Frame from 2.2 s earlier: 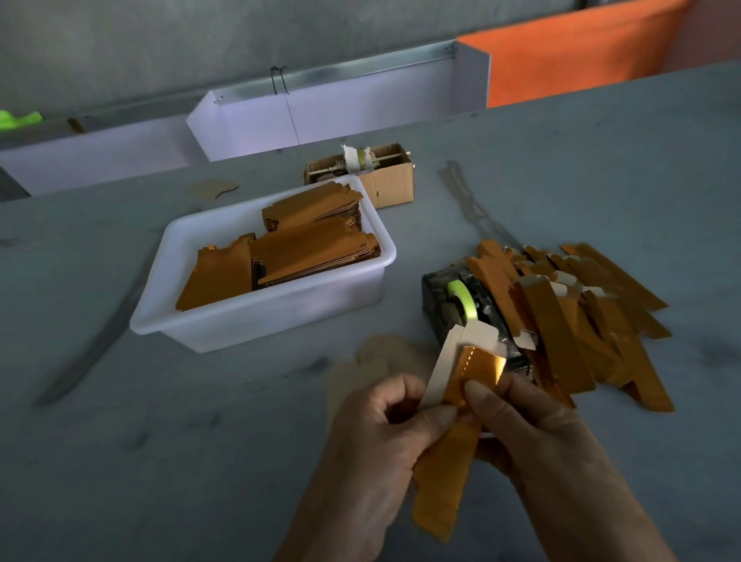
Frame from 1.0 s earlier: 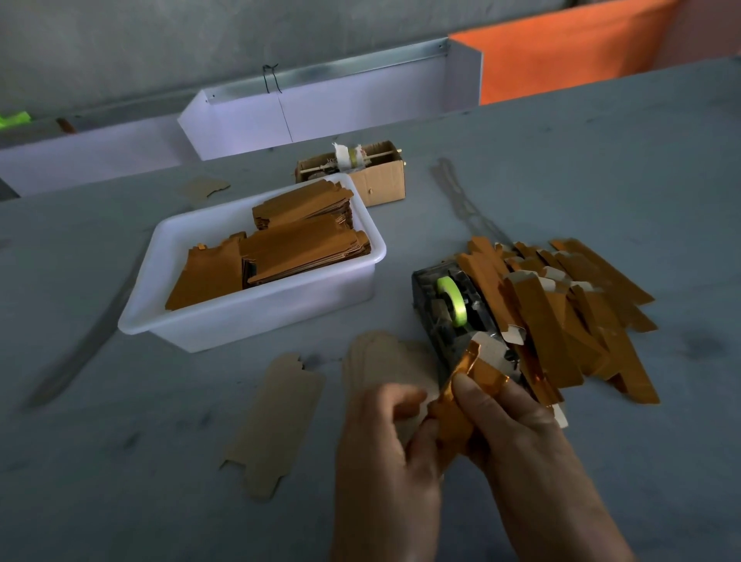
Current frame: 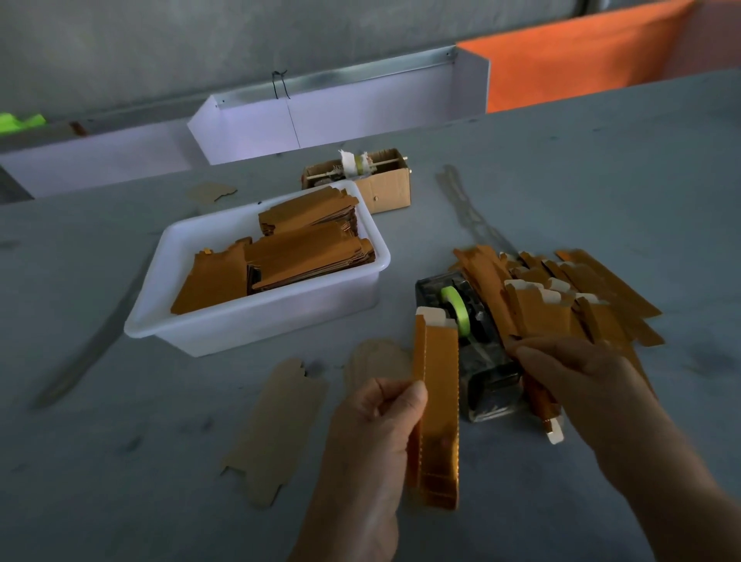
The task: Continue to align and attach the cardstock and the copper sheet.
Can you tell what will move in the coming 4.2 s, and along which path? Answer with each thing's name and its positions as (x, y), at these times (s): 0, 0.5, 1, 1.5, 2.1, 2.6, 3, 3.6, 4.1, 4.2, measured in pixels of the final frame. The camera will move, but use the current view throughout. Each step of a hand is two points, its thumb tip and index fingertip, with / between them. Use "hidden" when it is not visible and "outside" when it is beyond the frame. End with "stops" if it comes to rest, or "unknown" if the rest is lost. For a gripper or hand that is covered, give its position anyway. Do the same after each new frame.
copper-coated cardstock box blank: (437, 408) (458, 387) (477, 395) (474, 391) (504, 375) (510, 372) (501, 369) (497, 385) (488, 409) (491, 411)
left hand: (426, 382)/(436, 403) (440, 366)/(452, 385) (459, 369)/(470, 388) (457, 367)/(468, 385) (496, 359)/(491, 373) (500, 365)/(496, 376) (497, 359)/(490, 366) (485, 356)/(484, 369) (480, 377)/(487, 391) (495, 377)/(496, 387)
right hand: (516, 349)/(506, 356) (477, 360)/(480, 365) (477, 357)/(481, 356) (499, 374)/(499, 385) (497, 385)/(500, 393) (501, 390)/(502, 390) (501, 382)/(505, 392) (562, 365)/(553, 369) (528, 411)/(492, 384) (526, 408)/(491, 381)

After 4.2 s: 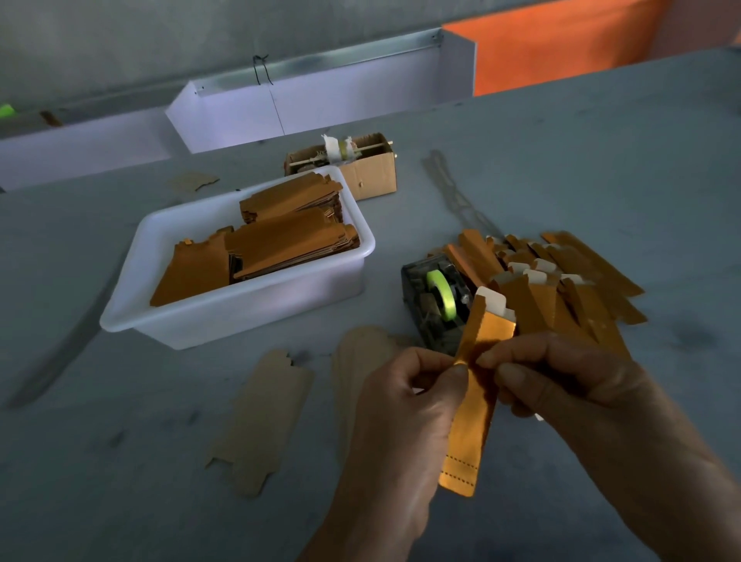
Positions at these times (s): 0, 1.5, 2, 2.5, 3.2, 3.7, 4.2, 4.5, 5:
copper-coated cardstock box blank: (475, 392) (483, 392) (468, 358) (467, 385) (547, 304) stops
copper-coated cardstock box blank: (262, 422) (262, 422) (262, 422) (262, 422) (270, 393) (317, 382) (383, 356) (393, 357) (394, 356)
left hand: (480, 359)/(481, 368) (468, 355)/(485, 372) (459, 363)/(466, 375) (458, 367)/(474, 376) (278, 398)/(228, 388) (318, 361)/(306, 354) (385, 365)/(371, 335) (407, 364)/(393, 343) (404, 358)/(400, 344)
right hand: (509, 387)/(474, 362) (467, 370)/(487, 343) (460, 384)/(488, 352) (475, 371)/(465, 343) (588, 269)/(585, 248) (522, 325)/(509, 306) (411, 385)/(412, 362) (423, 389)/(420, 381) (429, 373)/(427, 383)

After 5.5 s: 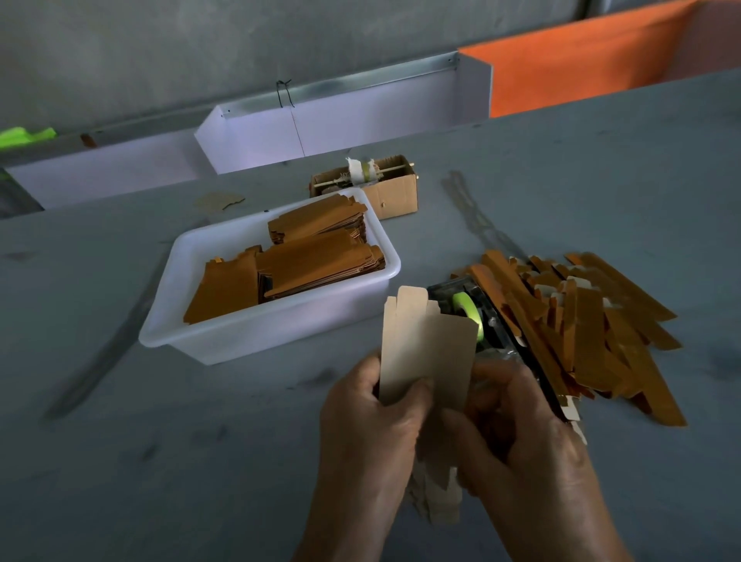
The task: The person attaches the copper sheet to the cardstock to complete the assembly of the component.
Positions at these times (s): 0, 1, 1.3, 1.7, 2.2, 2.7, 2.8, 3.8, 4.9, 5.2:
copper-coated cardstock box blank: (426, 371) (472, 434) (480, 428) (502, 383) (498, 433) (492, 426) (470, 426) (501, 406) (531, 396) (534, 398)
left hand: (435, 382)/(430, 359) (472, 404)/(469, 410) (469, 402)/(461, 391) (461, 435)/(458, 407) (482, 419)/(481, 412) (477, 413)/(482, 425) (456, 401)/(460, 417) (477, 387)/(495, 399) (493, 374)/(502, 390) (499, 373)/(503, 383)
right hand: (434, 420)/(448, 385) (479, 400)/(455, 388) (486, 394)/(461, 381) (483, 384)/(468, 386) (487, 381)/(477, 405) (532, 345)/(492, 388) (570, 337)/(538, 354) (494, 365)/(498, 370) (514, 385)/(513, 394) (515, 386)/(519, 397)

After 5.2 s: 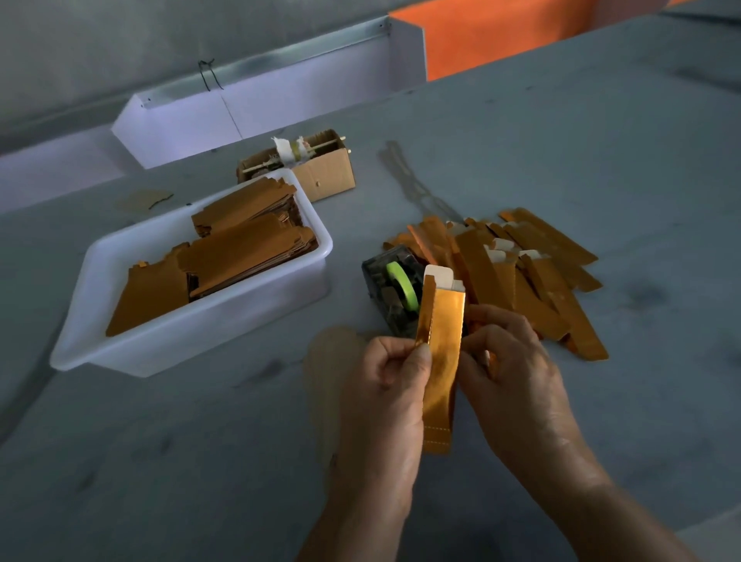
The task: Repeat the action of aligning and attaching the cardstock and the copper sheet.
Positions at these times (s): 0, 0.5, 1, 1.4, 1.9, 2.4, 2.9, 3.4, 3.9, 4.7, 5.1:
copper-coated cardstock box blank: (440, 359) (448, 371) (446, 386) (443, 383) (447, 357) (445, 366) (494, 287) (487, 292) stops
copper-coated cardstock box blank: (336, 377) (336, 377) (336, 377) (336, 377) (336, 377) (336, 377) (365, 403) (353, 393) (351, 378) (367, 378) (372, 363)
left hand: (429, 338)/(435, 347) (439, 343)/(444, 356) (445, 368)/(450, 376) (447, 375)/(455, 381) (434, 361)/(449, 379) (432, 361)/(445, 376) (348, 383)/(320, 401) (321, 381)/(321, 381) (317, 370)/(333, 388) (380, 369)/(373, 355) (407, 372)/(409, 363)
right hand: (450, 348)/(454, 358) (478, 371)/(462, 365) (454, 372)/(432, 346) (442, 369)/(458, 332) (433, 361)/(457, 331) (436, 368)/(437, 358) (499, 248)/(509, 230) (481, 307)/(469, 297) (419, 347)/(412, 337) (402, 384)/(399, 390) (394, 386)/(395, 386)

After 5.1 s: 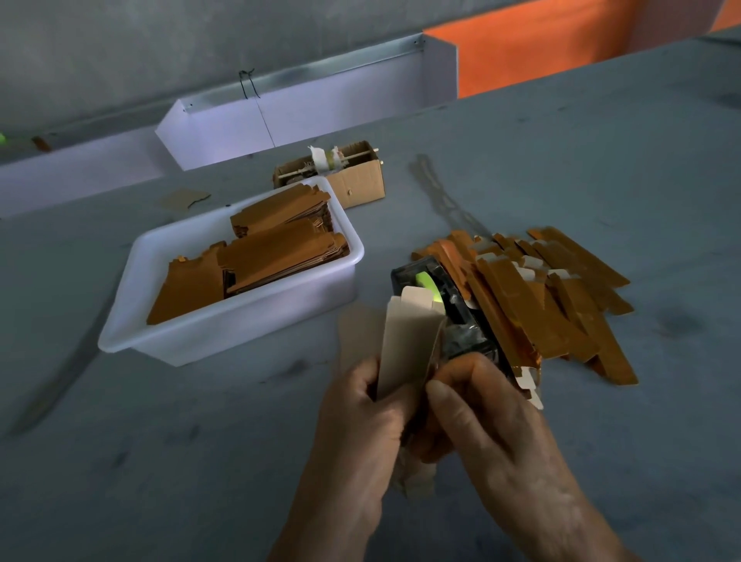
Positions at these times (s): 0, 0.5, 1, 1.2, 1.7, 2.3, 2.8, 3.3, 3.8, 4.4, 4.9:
copper-coated cardstock box blank: (411, 365) (446, 419) (444, 407) (456, 362) (452, 398) (426, 382) (447, 368) (450, 366) (462, 363) (461, 388) (467, 387)
left hand: (435, 380)/(437, 371) (448, 400)/(468, 398) (430, 378)/(432, 376) (431, 420)/(432, 393) (447, 395)/(439, 392) (421, 370)/(426, 378) (433, 354)/(445, 360) (439, 352)/(447, 360) (451, 340)/(454, 350) (458, 366)/(459, 378) (464, 380)/(469, 382)
right hand: (427, 390)/(425, 392) (448, 383)/(440, 368) (436, 368)/(433, 365) (438, 364)/(433, 367) (450, 365)/(432, 367) (477, 331)/(471, 339) (457, 331)/(455, 343) (473, 353)/(480, 364) (492, 366)/(491, 369) (469, 377)/(455, 382) (462, 373)/(476, 341)

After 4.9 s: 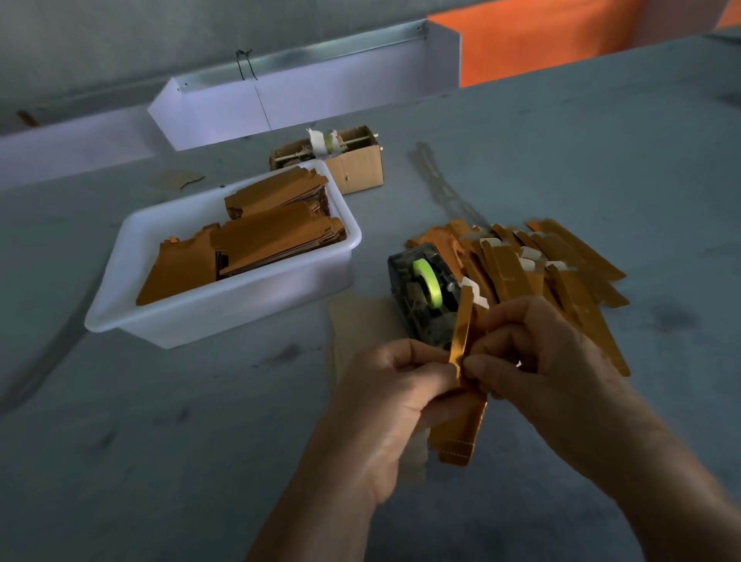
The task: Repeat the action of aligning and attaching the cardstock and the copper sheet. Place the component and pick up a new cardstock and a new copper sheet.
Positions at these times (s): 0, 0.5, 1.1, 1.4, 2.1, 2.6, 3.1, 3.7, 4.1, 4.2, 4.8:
copper-coated cardstock box blank: (463, 373) (455, 365) (446, 347) (452, 365) (549, 281) stops
copper-coated cardstock box blank: (365, 324) (365, 324) (365, 324) (365, 324) (374, 357) (347, 360) (376, 335) (391, 351) (403, 340) (398, 338) (423, 383)
left hand: (460, 367)/(465, 369) (438, 350)/(455, 367) (427, 333)/(442, 349) (430, 345)/(448, 359) (377, 366)/(341, 366) (317, 345)/(319, 357) (358, 355)/(355, 359) (410, 348)/(392, 324) (428, 348)/(417, 338) (423, 349)/(420, 347) (430, 367)/(451, 360)
right hand: (458, 359)/(474, 328) (444, 349)/(465, 326) (432, 349)/(470, 314) (439, 340)/(431, 331) (398, 406)/(386, 385) (379, 444)/(383, 403) (411, 352)/(412, 316) (405, 385)/(408, 364) (405, 381)/(430, 359) (408, 369)/(421, 358) (439, 360)/(446, 332)

